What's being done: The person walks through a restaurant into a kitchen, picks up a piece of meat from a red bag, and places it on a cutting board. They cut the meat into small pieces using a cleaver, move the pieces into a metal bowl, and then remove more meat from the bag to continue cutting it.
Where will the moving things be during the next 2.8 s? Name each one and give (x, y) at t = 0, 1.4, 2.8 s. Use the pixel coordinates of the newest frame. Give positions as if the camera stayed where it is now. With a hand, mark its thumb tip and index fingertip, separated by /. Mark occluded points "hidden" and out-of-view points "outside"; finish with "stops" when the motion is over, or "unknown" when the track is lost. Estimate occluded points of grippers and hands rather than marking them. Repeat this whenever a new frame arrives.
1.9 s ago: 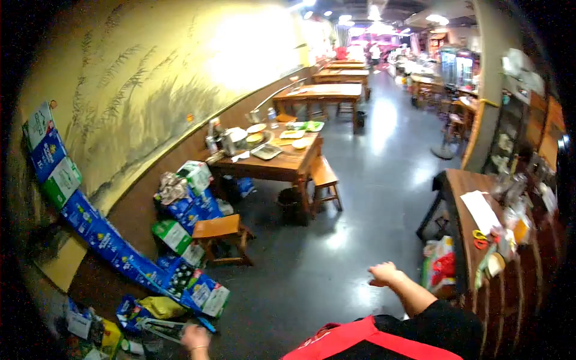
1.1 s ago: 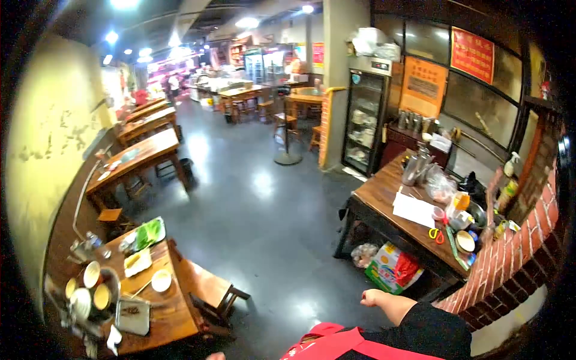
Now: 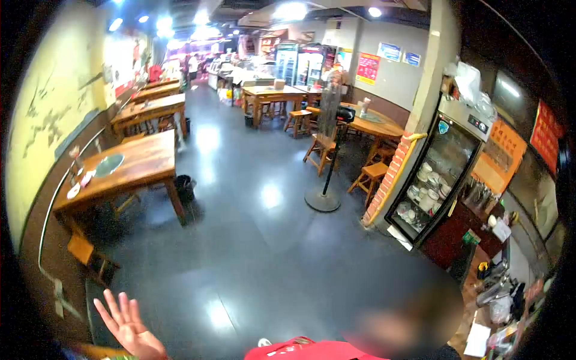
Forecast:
left hand: (130, 322)/(94, 298) (198, 112)/(197, 100) (215, 107)/(213, 97)
right hand: (362, 330)/(364, 327) (331, 217)/(334, 219) (330, 207)/(333, 208)

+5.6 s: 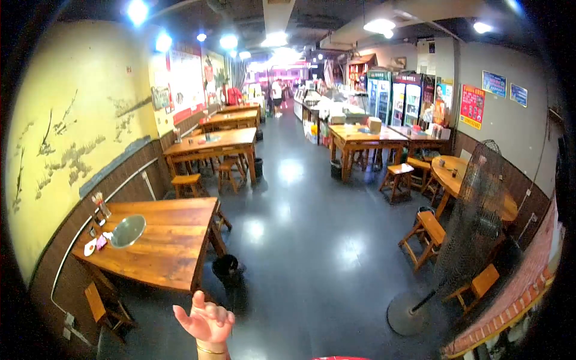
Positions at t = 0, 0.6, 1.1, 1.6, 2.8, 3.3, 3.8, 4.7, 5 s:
left hand: (173, 307)/(197, 290) (142, 333)/(157, 315) (310, 275)/(345, 277) unknown
right hand: outside (390, 352)/(389, 348) unknown

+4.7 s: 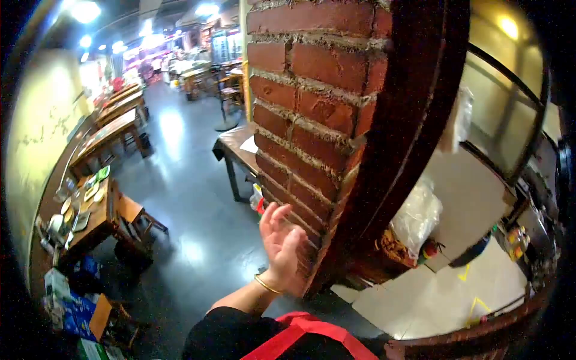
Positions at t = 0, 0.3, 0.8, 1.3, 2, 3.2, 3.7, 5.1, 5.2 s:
left hand: (296, 231)/(272, 202) (319, 244)/(289, 221) (448, 221)/(438, 204) (471, 199)/(468, 183) (517, 229)/(520, 224) (543, 232)/(544, 229) (550, 243)/(551, 241) unknown
right hand: (389, 322)/(394, 321) (406, 316)/(408, 318) (446, 301)/(444, 304) (466, 309)/(465, 311) (488, 315)/(485, 320) (532, 284)/(531, 287) unknown

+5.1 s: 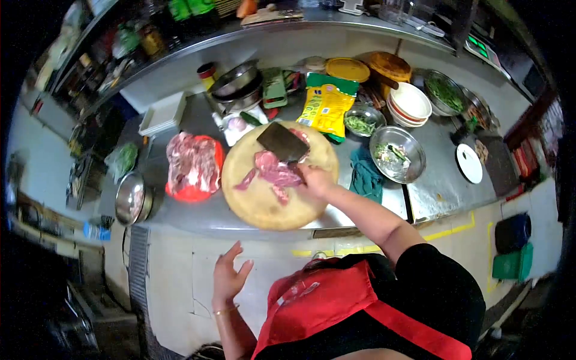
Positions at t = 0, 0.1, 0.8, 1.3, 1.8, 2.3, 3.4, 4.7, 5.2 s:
dark steel cleaver: (284, 146) (284, 144) (255, 163) (248, 168) (248, 169) (260, 169) (244, 182) (283, 178) (265, 169)
small dark red strip of meat: (245, 180) (245, 180) (244, 171) (248, 168) (245, 175) (244, 175) (239, 186) hidden hidden
small fatty pink piece of meat: (281, 193) (281, 193) (281, 193) (281, 193) (281, 193) (281, 193) (281, 193) (238, 184) (251, 201)
left hand: (250, 263)/(237, 244) (246, 228)/(238, 214) (248, 178)/(244, 167) (245, 179)/(243, 177) (244, 182)/(243, 177) (244, 181)/(243, 177) (237, 190)/(237, 186) (232, 177)/(239, 173) (250, 204)/(250, 183)
right hand: (301, 186)/(297, 167) (298, 181)/(297, 160) (266, 194)/(270, 179) (265, 191)/(266, 180) (265, 193)/(268, 182) (272, 194)/(275, 184) (256, 207)/(261, 199) (296, 211)/(301, 202) (282, 198)/(286, 187)

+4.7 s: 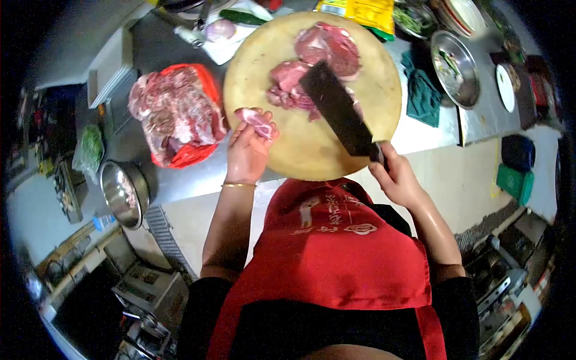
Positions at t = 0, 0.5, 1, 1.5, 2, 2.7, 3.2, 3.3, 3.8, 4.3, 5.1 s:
dark steel cleaver: (338, 112) (307, 101) (295, 141) (229, 104) (313, 105) (301, 132) (275, 142) (252, 129) (375, 122) (318, 151) (264, 123)
small fatty pink piece of meat: (257, 123) (276, 141) (271, 138) (276, 128) (280, 118) (266, 135) (262, 133) (263, 130) (258, 121) (253, 111) hidden
left hand: (252, 125)/(259, 112) (289, 152)/(280, 122) (272, 144)/(272, 136) (271, 144)/(272, 138) (279, 128)/(273, 120) (261, 146)/(260, 140) (261, 146)/(261, 141) (262, 147)/(262, 142) (310, 134)/(314, 124) (251, 112)/(247, 106) (263, 135)/(262, 131)
right hand: (371, 166)/(373, 149) (351, 152)/(351, 131) (337, 180)/(335, 160) (277, 141)/(283, 129) (350, 160)/(354, 143) (337, 168)/(340, 152) (320, 175)/(321, 161) (299, 162)/(298, 148) (388, 183)/(393, 177) (355, 187)/(356, 170) (305, 157)/(308, 141)

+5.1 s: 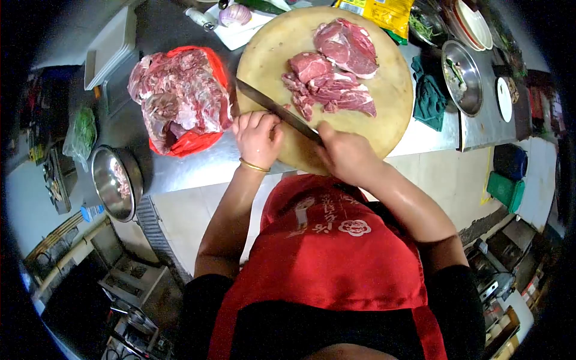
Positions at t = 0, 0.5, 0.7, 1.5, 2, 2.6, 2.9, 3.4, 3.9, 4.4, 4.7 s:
dark steel cleaver: (281, 112) (384, 150) (420, 142) (324, 95) (308, 115) (277, 93) (309, 119) (238, 94) (321, 106) (270, 103) (323, 132)
thick marbled slice of meat: (351, 101) (351, 101) (367, 103) (231, 87) (276, 111) (275, 113) (274, 114) (279, 115) (284, 115) (278, 122) (275, 127)
left hand: (277, 125)/(276, 121) (318, 107)/(325, 96) (364, 103)/(366, 95) (248, 103)/(249, 98) (277, 129)/(279, 123) (276, 131)/(279, 123) (275, 131)/(276, 125) (270, 136)/(274, 129) (279, 123)/(277, 118) (278, 130)/(277, 124) (271, 133)/(269, 126)
right hand: (322, 151)/(326, 135) (405, 202)/(410, 193) (419, 194)/(422, 191) (362, 137)/(361, 122) (354, 161)/(351, 139) (316, 129)/(318, 109) (352, 161)/(351, 141) (284, 126)/(280, 107) (356, 164)/(361, 143) (309, 144)/(315, 129) (358, 176)/(362, 162)

